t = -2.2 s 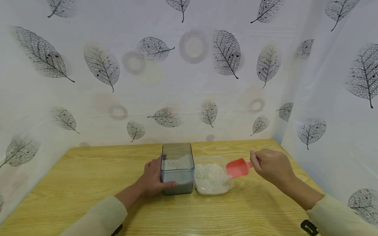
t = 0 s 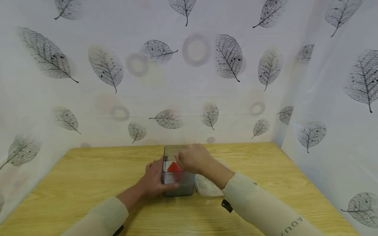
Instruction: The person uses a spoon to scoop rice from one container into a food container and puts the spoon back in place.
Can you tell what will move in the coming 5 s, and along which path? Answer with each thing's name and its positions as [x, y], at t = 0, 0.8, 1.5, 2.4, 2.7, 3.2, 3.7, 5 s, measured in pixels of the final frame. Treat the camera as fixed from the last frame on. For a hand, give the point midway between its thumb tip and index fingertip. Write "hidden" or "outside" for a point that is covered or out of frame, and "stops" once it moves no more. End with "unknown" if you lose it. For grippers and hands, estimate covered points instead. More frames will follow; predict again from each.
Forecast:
red plastic scoop: [175, 168] [175, 169] [178, 164] [190, 151] [205, 151] [220, 162] [224, 167] [183, 153]
right hand: [181, 159] [182, 160] [191, 155] [211, 145] [226, 146] [240, 155] [239, 159] [183, 145]

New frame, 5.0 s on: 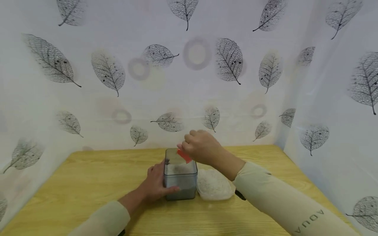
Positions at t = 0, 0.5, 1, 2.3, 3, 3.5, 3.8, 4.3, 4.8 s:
red plastic scoop: [184, 155] [185, 168] [187, 170] [184, 168] [183, 162] [202, 150] [214, 157] [223, 172] [229, 166]
right hand: [184, 147] [181, 158] [183, 161] [198, 158] [204, 155] [223, 146] [234, 151] [240, 162] [239, 160]

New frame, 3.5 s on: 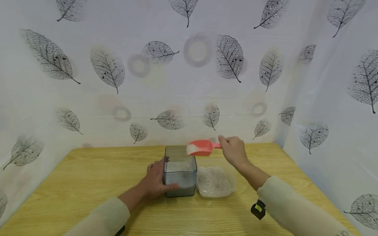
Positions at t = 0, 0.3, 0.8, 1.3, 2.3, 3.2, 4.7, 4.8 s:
red plastic scoop: [202, 147] [213, 155] [223, 170] [228, 164] [177, 168] [177, 170] [185, 163] [185, 162]
right hand: [222, 144] [233, 150] [240, 160] [239, 158] [183, 156] [187, 161] [205, 157] [206, 156]

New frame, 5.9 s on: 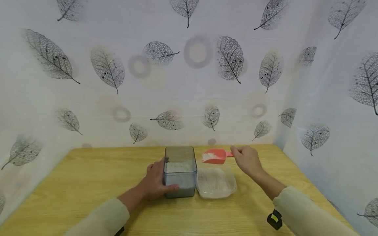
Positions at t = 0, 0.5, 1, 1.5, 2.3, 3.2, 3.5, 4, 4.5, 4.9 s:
red plastic scoop: [216, 156] [222, 165] [226, 167] [199, 146] hidden [175, 168] stops
right hand: [236, 154] [241, 160] [235, 160] [217, 140] [171, 162] [175, 161] [176, 161] [177, 161] [178, 161] [181, 158]

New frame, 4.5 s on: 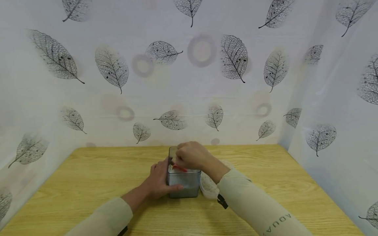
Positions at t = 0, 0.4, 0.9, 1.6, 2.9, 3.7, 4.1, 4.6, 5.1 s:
red plastic scoop: [180, 168] [181, 168] [188, 165] [188, 156] [230, 169] [186, 157] [179, 173] [180, 172] [182, 168]
right hand: [181, 161] [184, 158] [196, 151] [205, 149] [239, 155] [192, 148] [179, 162] [186, 162] [193, 159]

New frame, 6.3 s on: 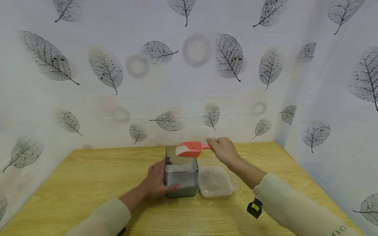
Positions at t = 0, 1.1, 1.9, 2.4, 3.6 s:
red plastic scoop: [191, 149] [224, 173] [205, 146] [182, 159] [177, 170]
right hand: [211, 146] [234, 164] [223, 140] [185, 153] [176, 162]

